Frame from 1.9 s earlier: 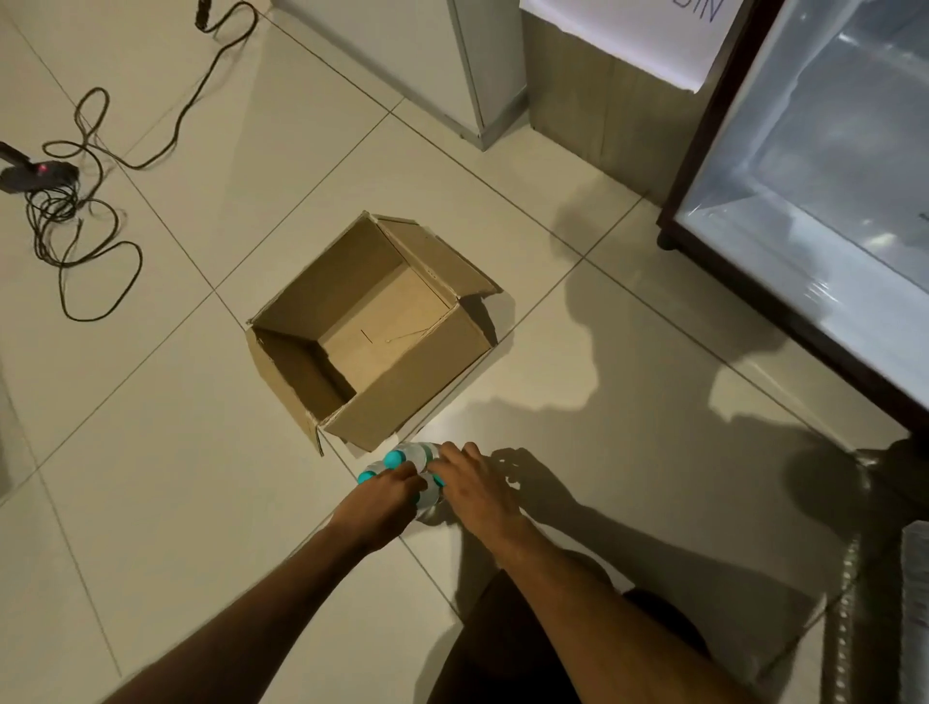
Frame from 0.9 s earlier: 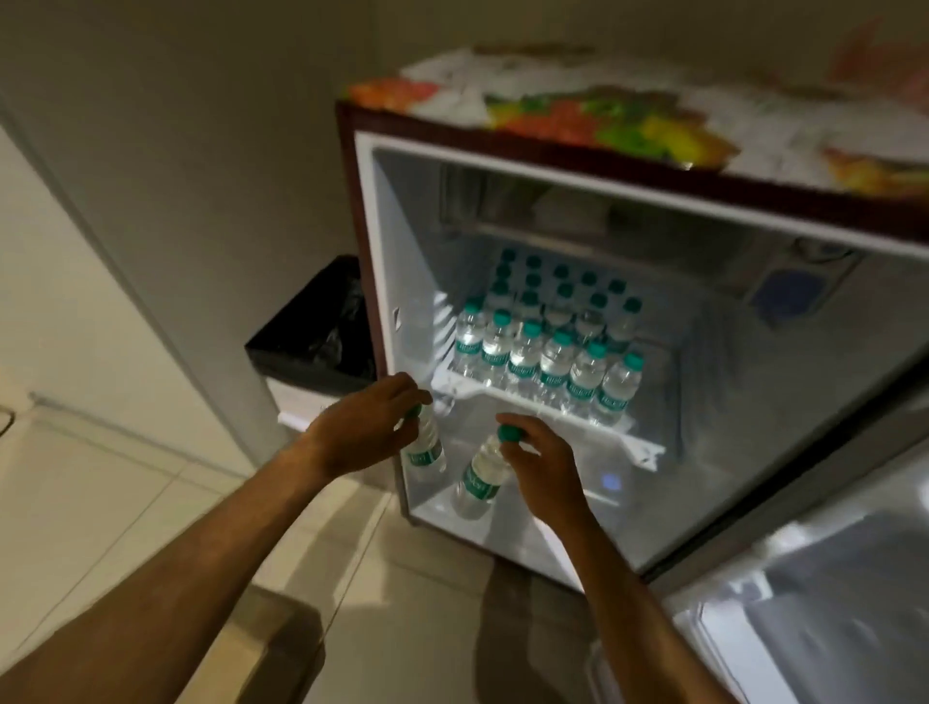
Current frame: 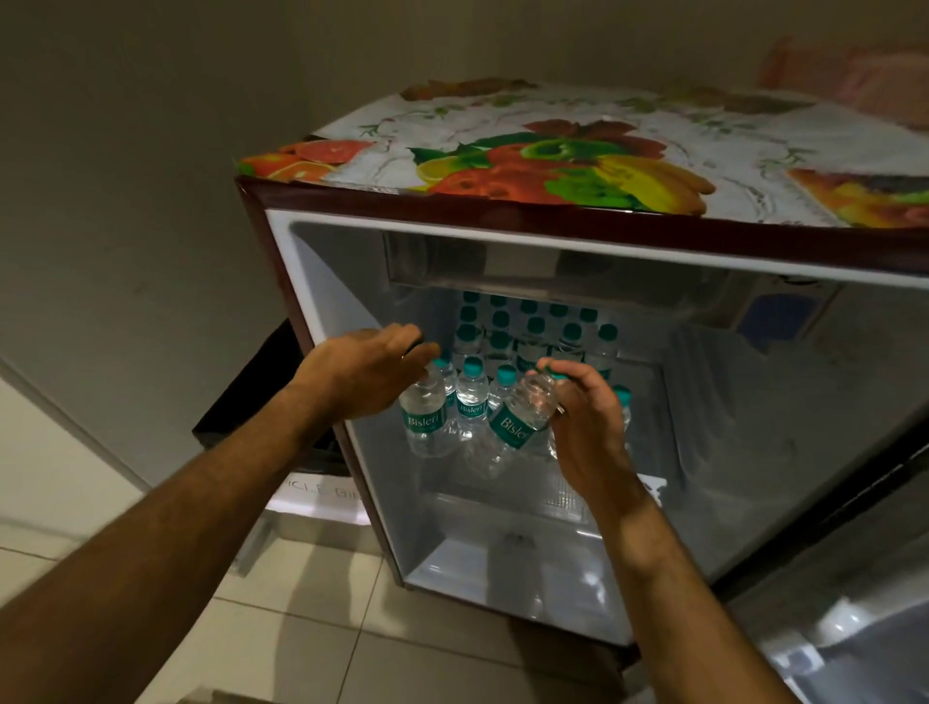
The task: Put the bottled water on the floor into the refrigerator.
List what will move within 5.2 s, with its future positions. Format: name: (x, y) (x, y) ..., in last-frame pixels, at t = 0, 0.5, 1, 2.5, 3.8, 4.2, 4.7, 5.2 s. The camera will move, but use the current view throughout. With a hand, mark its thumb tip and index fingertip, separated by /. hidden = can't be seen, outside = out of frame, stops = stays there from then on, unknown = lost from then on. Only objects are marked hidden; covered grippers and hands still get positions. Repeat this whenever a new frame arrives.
small water bottle with teal cap: (518, 418) (523, 330) (539, 337) (601, 345) stops
small water bottle with teal cap: (425, 411) (425, 409) (422, 406) (421, 412) (563, 356) stops
left hand: (415, 377)/(428, 350) (416, 364)/(418, 345) (416, 367)/(423, 341) (411, 375)/(420, 343) (424, 355)/(421, 306) (426, 354)/(421, 307) (424, 359)/(421, 310) (380, 534)/(376, 493)
right hand: (553, 384)/(547, 371) (572, 316)/(570, 317) (556, 300)/(549, 307) (417, 401)/(421, 359) (556, 352)/(573, 337) (559, 375)/(562, 350) (554, 353)/(559, 339) (443, 523)/(443, 490)

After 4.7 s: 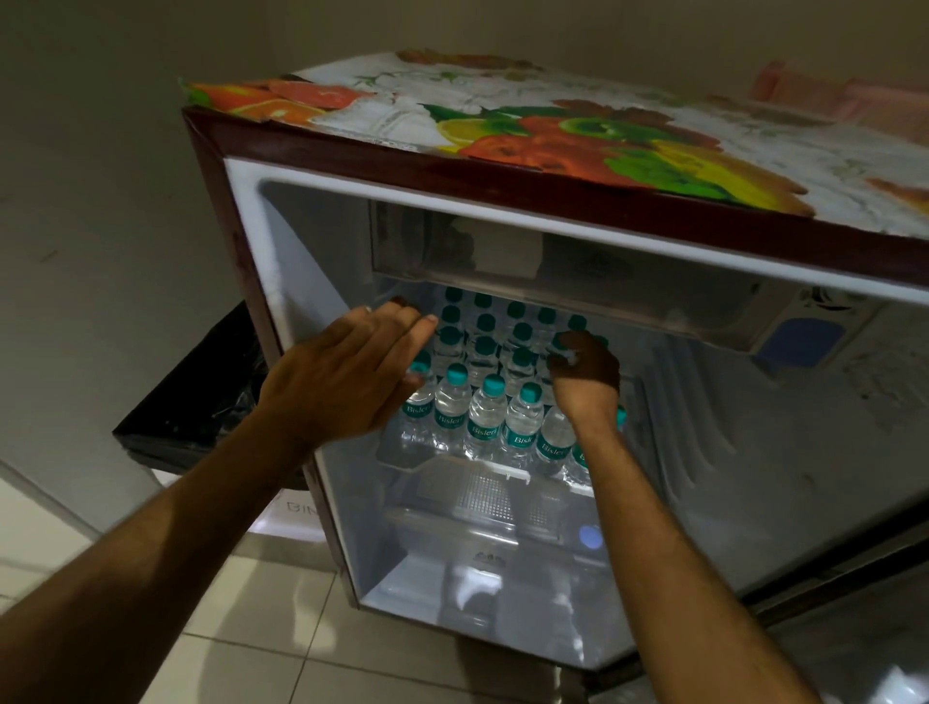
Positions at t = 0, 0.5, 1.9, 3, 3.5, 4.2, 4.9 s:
small water bottle with teal cap: hidden hidden outside (556, 617) (571, 449) (617, 356) (593, 374)
small water bottle with teal cap: hidden hidden outside (419, 441) (404, 427) stops
left hand: (417, 366)/(415, 307) (348, 570)/(344, 520) outside (425, 405)/(415, 384) (387, 375)/(381, 371) (411, 374)/(391, 367) (419, 370)/(393, 366)
right hand: (552, 364)/(557, 350) (422, 555)/(423, 515) outside (539, 519)/(534, 481) (582, 406)/(588, 380) (660, 358)/(687, 345) (594, 354)/(591, 338)

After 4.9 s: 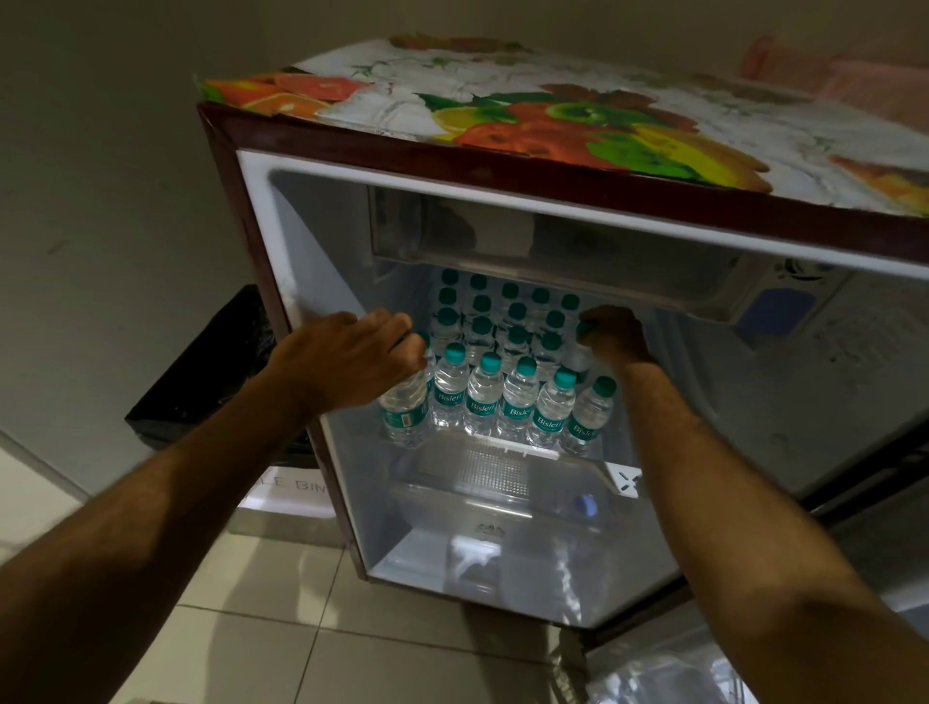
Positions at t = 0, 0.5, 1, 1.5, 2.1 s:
small water bottle with teal cap: (405, 404) (405, 404) (403, 405) (401, 415) (502, 372)
left hand: (416, 348)/(392, 346) (418, 350)/(394, 348) (414, 354)/(390, 349) (392, 364)/(393, 346) (417, 354)/(415, 319)
right hand: (582, 332)/(580, 317) (582, 342)/(574, 334) (581, 325)/(578, 318) (389, 403)/(398, 361) (502, 351)/(523, 332)

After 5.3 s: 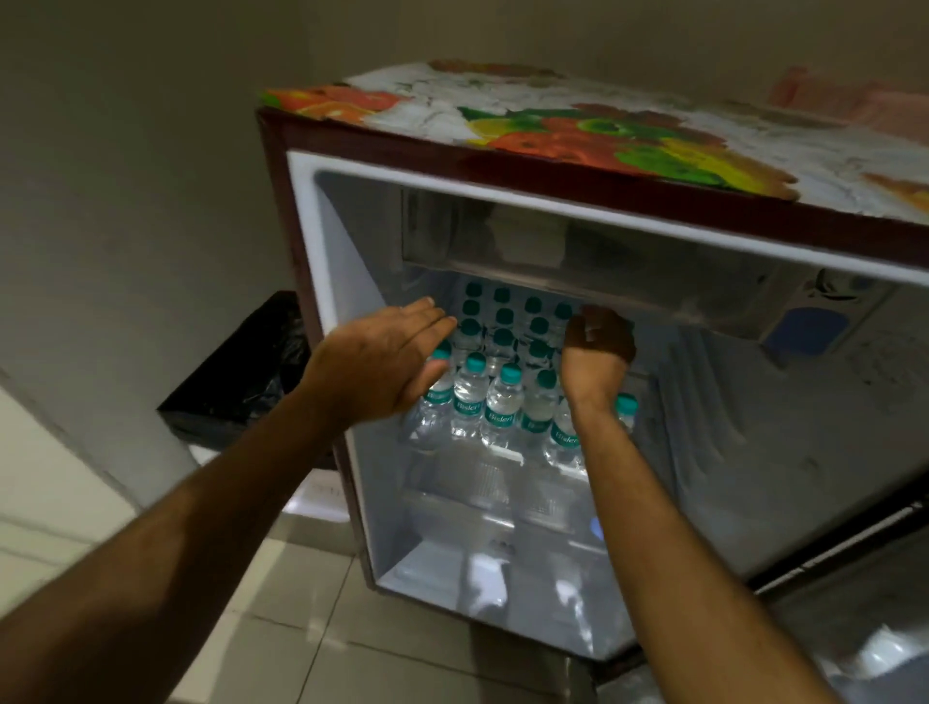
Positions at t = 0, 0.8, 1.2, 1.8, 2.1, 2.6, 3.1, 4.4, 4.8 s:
small water bottle with teal cap: hidden outside outside outside outside (491, 568) (553, 446) (662, 367) (640, 370)
left hand: (441, 357)/(437, 317) outside outside outside outside/(390, 680) (458, 467)/(467, 407) (439, 347)/(435, 297) (444, 344)/(431, 287) (442, 341)/(432, 285)
right hand: (568, 334)/(561, 336) outside outside outside outside/(394, 687) (476, 531)/(492, 502) (552, 407)/(557, 402) (669, 336)/(686, 342) (639, 359)/(649, 351)

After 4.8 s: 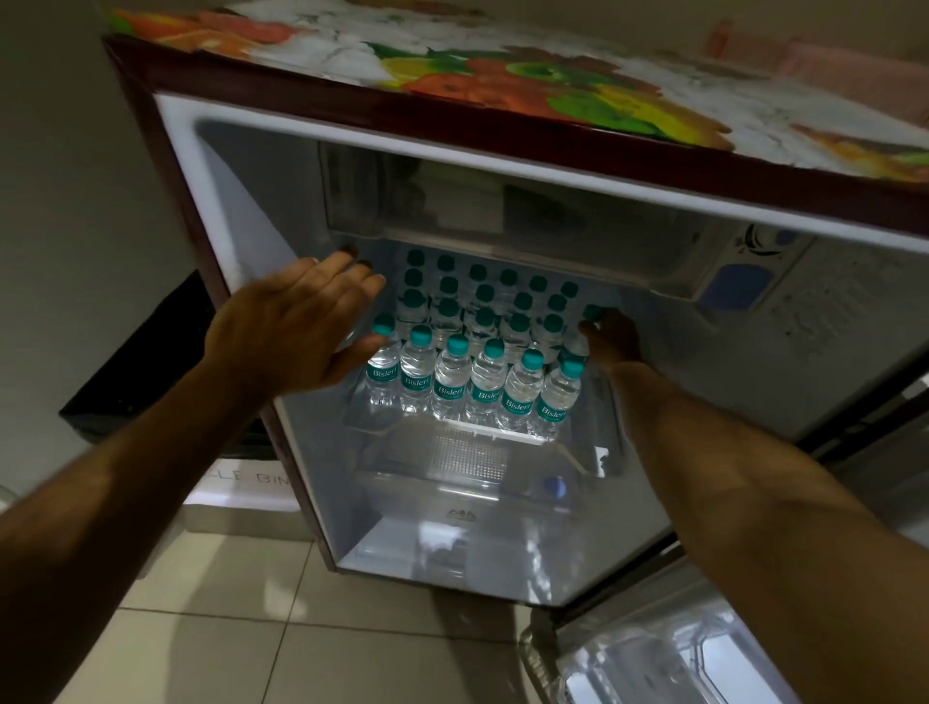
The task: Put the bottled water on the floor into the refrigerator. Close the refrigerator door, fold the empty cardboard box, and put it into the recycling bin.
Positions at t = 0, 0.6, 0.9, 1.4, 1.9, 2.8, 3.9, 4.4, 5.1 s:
maroon refrigerator door: (755, 617) (755, 617) (755, 617) (755, 617) (755, 617) (755, 617) outside outside outside
left hand: (376, 322)/(361, 261) (373, 322)/(358, 259) (373, 323)/(354, 263) (378, 412)/(373, 326) (448, 416)/(427, 360) unknown
right hand: (582, 324)/(591, 316) (579, 326)/(588, 313) (553, 269)/(561, 272) (434, 366)/(433, 339) (460, 397)/(465, 356) unknown

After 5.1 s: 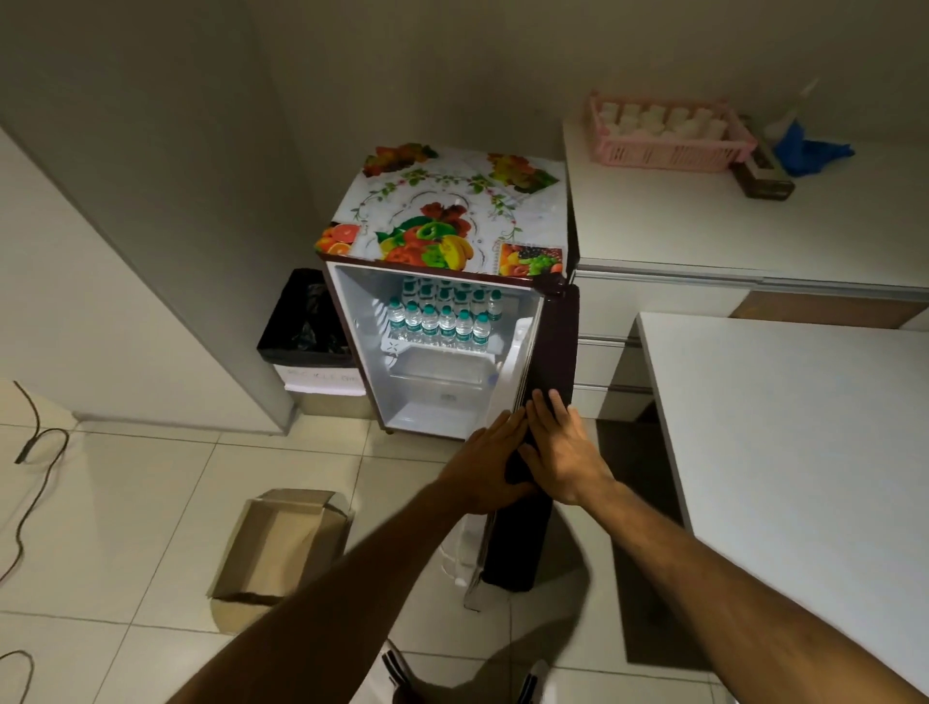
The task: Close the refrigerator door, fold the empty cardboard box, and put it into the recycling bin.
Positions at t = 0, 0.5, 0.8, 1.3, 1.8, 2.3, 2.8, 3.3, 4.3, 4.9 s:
maroon refrigerator door: (520, 450) (465, 431) (453, 410) (450, 372) (443, 344) (446, 339) (448, 344) (511, 395) stops
left hand: (543, 478)/(529, 407) (430, 432)/(431, 393) (364, 393)/(347, 372) (316, 308)/(292, 299) (327, 244)/(314, 220) (340, 242)/(332, 213) (317, 242)/(302, 224) (253, 367)/(228, 349) (156, 545)/(147, 536) (224, 583)/(207, 589)
right hand: (522, 443)/(530, 403) (432, 413)/(440, 375) (407, 375)/(408, 349) (384, 325)/(400, 285) (382, 280)/(418, 250) (387, 272)/(420, 248) (377, 265)/(411, 236) (326, 336)/(352, 299) (261, 497)/(267, 485) (310, 512)/(326, 504)

